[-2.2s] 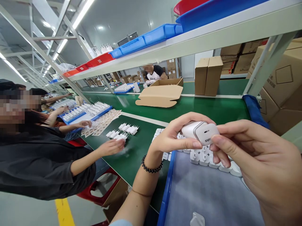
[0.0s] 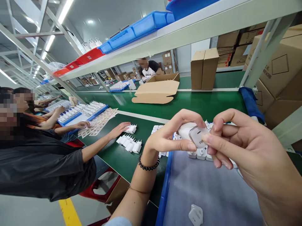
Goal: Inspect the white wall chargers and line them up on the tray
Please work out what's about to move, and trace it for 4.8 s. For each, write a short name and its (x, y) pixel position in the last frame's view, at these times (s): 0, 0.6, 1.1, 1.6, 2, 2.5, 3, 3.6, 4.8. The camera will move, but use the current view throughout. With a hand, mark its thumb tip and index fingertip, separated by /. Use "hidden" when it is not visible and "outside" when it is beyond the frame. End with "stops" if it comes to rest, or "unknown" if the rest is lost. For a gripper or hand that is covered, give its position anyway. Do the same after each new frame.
white wall charger: (192, 133) (198, 129) (195, 130) (180, 134) (181, 138) (182, 143) (180, 137) (178, 133) (171, 133)
white charger faceplate: (200, 137) (204, 130) (196, 130) (186, 134) (190, 139) (190, 145) (190, 139) (186, 135) (184, 137)
left hand: (195, 155)/(200, 129) (197, 141)/(201, 123) (192, 116)/(198, 115) (180, 102)/(191, 126) (187, 107)/(194, 133) (200, 117)/(188, 136) (195, 110)/(187, 130) (195, 104)/(188, 128) (187, 101)/(187, 129)
right hand: (198, 134)/(215, 135) (199, 132)/(222, 131) (195, 129)/(200, 123) (190, 133)/(184, 127) (192, 133)/(190, 132) (190, 138)/(196, 144) (186, 140)/(189, 138) (189, 138)/(184, 132) (189, 135)/(178, 129)

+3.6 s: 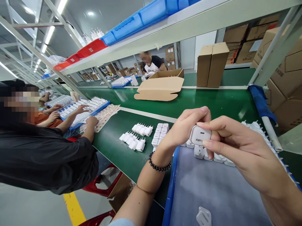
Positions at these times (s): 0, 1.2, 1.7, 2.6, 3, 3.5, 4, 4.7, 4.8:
white wall charger: (200, 135) (196, 136) (198, 139) (215, 136) (187, 153) (188, 145) (184, 142) stops
white charger faceplate: (201, 136) (199, 138) (201, 140) (221, 136) hidden hidden hidden hidden hidden
white wall charger: (141, 145) (141, 145) (141, 145) (141, 145) (141, 145) (141, 145) (141, 145) (149, 145) (149, 145)
left hand: (213, 101)/(202, 128) (206, 97)/(202, 130) (208, 102)/(204, 132) (228, 126)/(214, 124) (183, 157)/(185, 150) (188, 152)/(192, 141) (146, 150)/(143, 144) (144, 149)/(149, 141) (145, 150)/(151, 141)
right hand: (204, 139)/(199, 133) (206, 136)/(194, 129) (210, 139)/(198, 130) (231, 117)/(226, 120) (294, 108)/(299, 124) (243, 122)/(247, 132) (192, 199)/(189, 187) (205, 224)/(198, 204) (203, 224)/(202, 210)

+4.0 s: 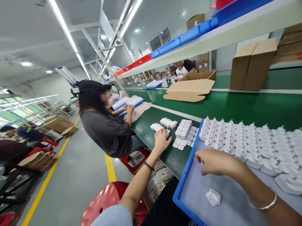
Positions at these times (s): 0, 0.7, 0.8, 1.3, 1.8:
white wall charger: (167, 133) (172, 133) (172, 133) (170, 133) (190, 108)
white charger faceplate: (214, 195) (214, 195) (214, 195) (214, 195) (207, 168)
left hand: (169, 137)/(167, 132) (167, 136)/(172, 130) (168, 137)/(174, 131) (170, 135)/(171, 131) (193, 114)/(191, 105)
right hand: (202, 174)/(202, 167) (212, 199)/(208, 186) (210, 198)/(211, 191) (208, 196)/(213, 193) (211, 171)/(212, 167)

